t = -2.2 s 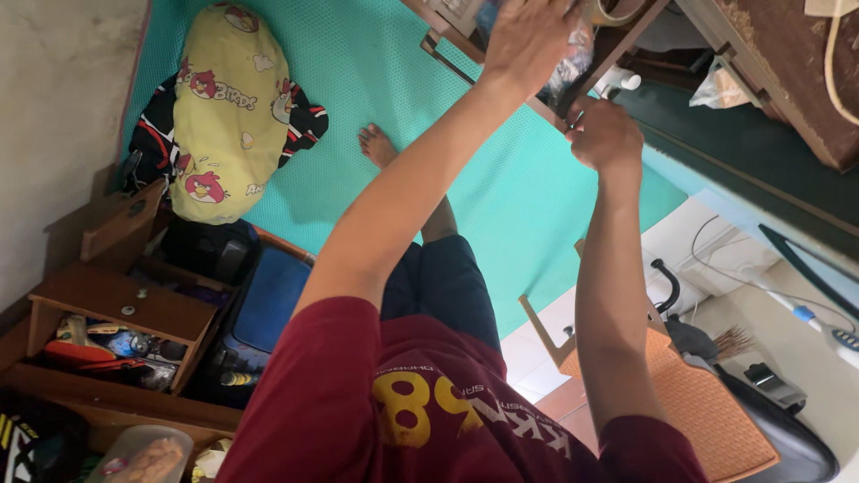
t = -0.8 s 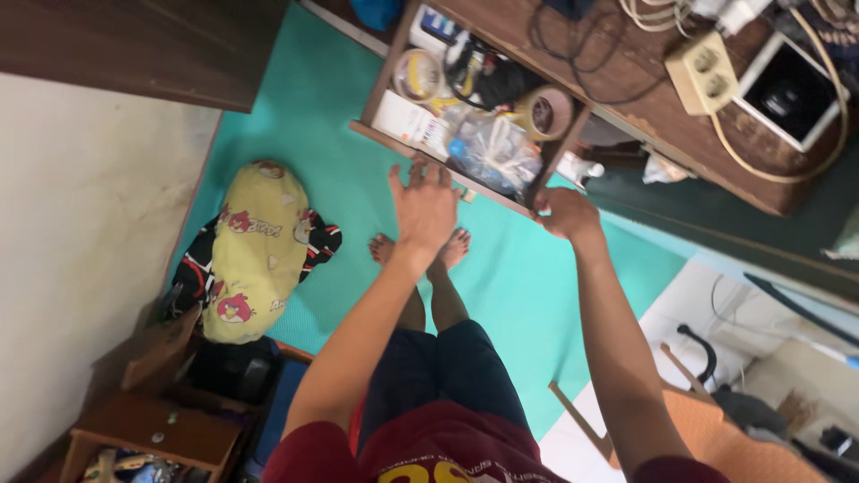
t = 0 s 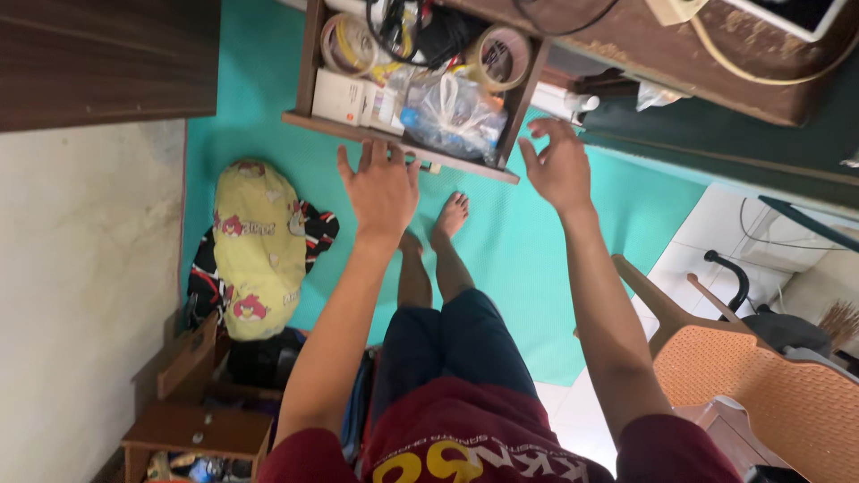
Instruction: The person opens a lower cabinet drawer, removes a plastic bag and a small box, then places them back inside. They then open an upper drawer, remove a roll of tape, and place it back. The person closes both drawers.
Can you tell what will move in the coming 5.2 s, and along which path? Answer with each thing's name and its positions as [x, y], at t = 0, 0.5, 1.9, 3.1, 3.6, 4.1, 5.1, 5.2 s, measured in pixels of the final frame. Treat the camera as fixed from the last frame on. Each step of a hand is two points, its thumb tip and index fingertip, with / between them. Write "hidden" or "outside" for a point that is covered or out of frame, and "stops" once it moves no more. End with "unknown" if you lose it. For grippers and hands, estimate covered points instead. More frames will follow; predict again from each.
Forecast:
left hand: [414, 162]/[394, 151] [419, 166]/[401, 154] [418, 161]/[404, 148] [409, 159]/[413, 148] [404, 178]/[416, 161] [474, 222]/[485, 208] [480, 205]/[490, 176] [478, 203]/[491, 180]
right hand: [520, 144]/[529, 129] [507, 106]/[512, 80] [522, 160]/[533, 153] [517, 194]/[529, 189] [625, 145]/[630, 151] [627, 138]/[634, 131] [579, 233]/[575, 216] [578, 234]/[574, 217]

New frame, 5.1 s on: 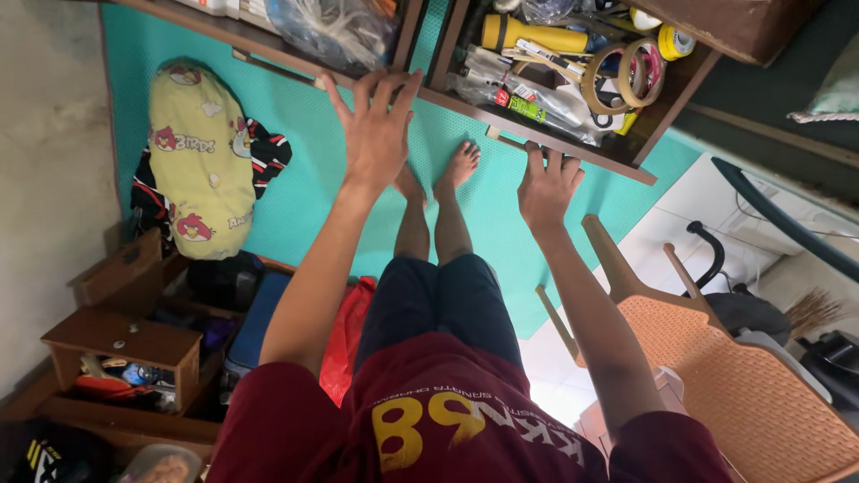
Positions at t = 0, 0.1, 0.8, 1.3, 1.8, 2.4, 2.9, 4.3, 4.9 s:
wooden drawer with tools: [570, 74] [571, 77] [556, 107] stops
bunch of tan and red tape rolls: [623, 76] [623, 76] [623, 76] [607, 95] [632, 98] [535, 173] [526, 192] [561, 142] [589, 83]
left hand: [410, 112]/[417, 72] [407, 109]/[422, 79] [413, 102]/[420, 97] [426, 115]/[424, 90] [434, 119]/[434, 77] [518, 226]/[559, 130] [525, 237]/[552, 152] [512, 224]/[524, 129] [479, 183]/[490, 132]
right hand: [534, 164]/[532, 142] [533, 165]/[530, 143] [561, 185]/[580, 167] [600, 119]/[623, 96] [614, 121]/[621, 118] [539, 211]/[528, 198] [545, 213]/[524, 202] [546, 182]/[550, 173] [586, 114]/[603, 90]

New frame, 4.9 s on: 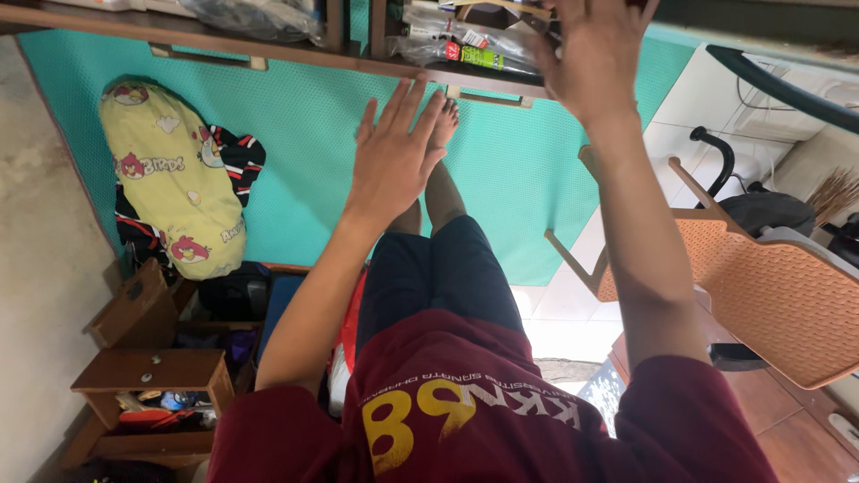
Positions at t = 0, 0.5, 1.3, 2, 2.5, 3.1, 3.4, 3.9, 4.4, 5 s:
bunch of tan and red tape rolls: [540, 7] hidden hidden hidden [574, 5] stops
left hand: [443, 153]/[439, 94] [442, 154]/[437, 101] [436, 89]/[428, 46] [511, 95]/[507, 35] [494, 70]/[479, 23] [365, 70]/[335, 59] [362, 72]/[335, 91] [373, 70]/[336, 60] [360, 73]/[351, 68] [354, 72]/[355, 63]
right hand: [545, 44]/[556, 11] [552, 47]/[551, 35] [611, 110]/[634, 89] [603, 110]/[624, 93] [599, 115]/[621, 96] [591, 116]/[606, 82] [597, 116]/[613, 78] [598, 108]/[604, 91] [605, 102]/[615, 86] [604, 106]/[612, 96]

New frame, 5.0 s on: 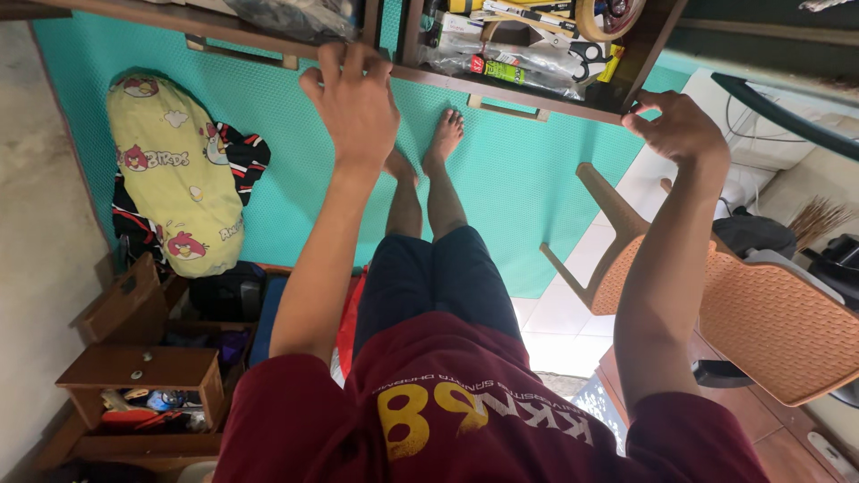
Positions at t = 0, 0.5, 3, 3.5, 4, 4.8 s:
left hand: [385, 77]/[387, 68] [430, 84]/[428, 62] [447, 120]/[439, 68] [447, 121]/[435, 70] [470, 117]/[451, 69] [509, 141]/[513, 118]

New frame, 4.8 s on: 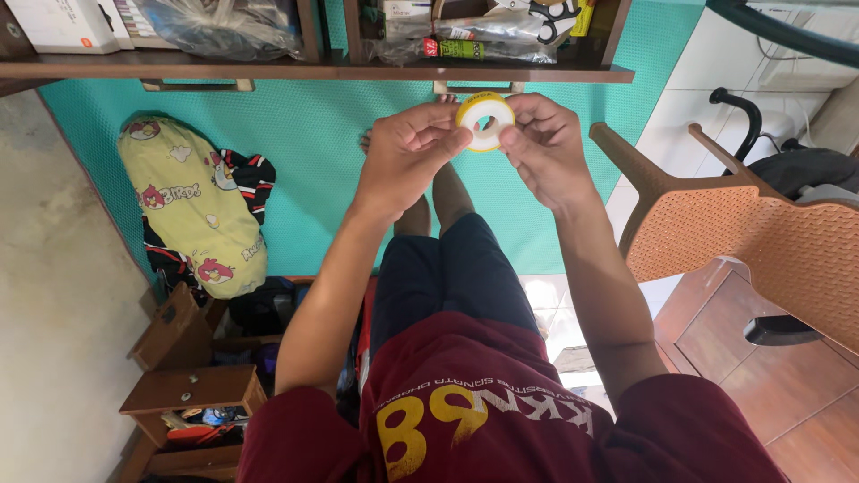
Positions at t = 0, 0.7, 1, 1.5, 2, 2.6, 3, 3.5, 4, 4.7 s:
yellow and white seal tape spool: [485, 122] [487, 132] [494, 140] [492, 145] [486, 129] [483, 122] [483, 121] [481, 119] [471, 117] [470, 120]
left hand: [467, 137]/[469, 112] [461, 139]/[468, 119] [463, 144]/[471, 129] [464, 151]/[474, 131] [471, 154]/[471, 127] [474, 152]/[470, 131] [477, 151]/[471, 134] [477, 149]/[469, 133] [473, 149]/[458, 108] [460, 139]/[451, 105]
right hand: [506, 131]/[499, 110] [519, 143]/[504, 121] [535, 144]/[502, 123] [533, 146]/[501, 124] [522, 120]/[501, 95] [507, 126]/[500, 93] [495, 126]/[503, 90] [494, 122]/[504, 90] [485, 123]/[495, 94] [485, 129]/[486, 107]

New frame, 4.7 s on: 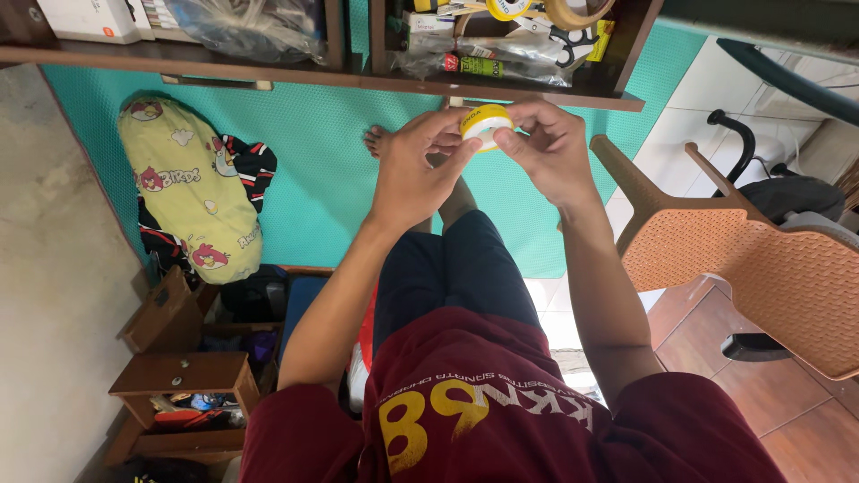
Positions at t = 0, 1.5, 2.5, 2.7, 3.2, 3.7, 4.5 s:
yellow and white seal tape spool: [486, 127] [479, 45] [502, 19] [499, 89] [493, 121] outside hidden
yellow and white seal tape spool: [509, 7] [509, 7] [523, 3] [495, 66] [508, 95] hidden hidden
left hand: [476, 146]/[469, 111] [465, 114]/[464, 90] [462, 111]/[450, 73] [483, 119]/[459, 58] [485, 131]/[479, 93] [477, 146]/[465, 105] [476, 163]/[467, 129]
right hand: [500, 136]/[502, 115] [489, 77]/[490, 52] [513, 35]/outside [515, 94]/[519, 52] [507, 135]/[514, 86] [620, 3]/outside unknown

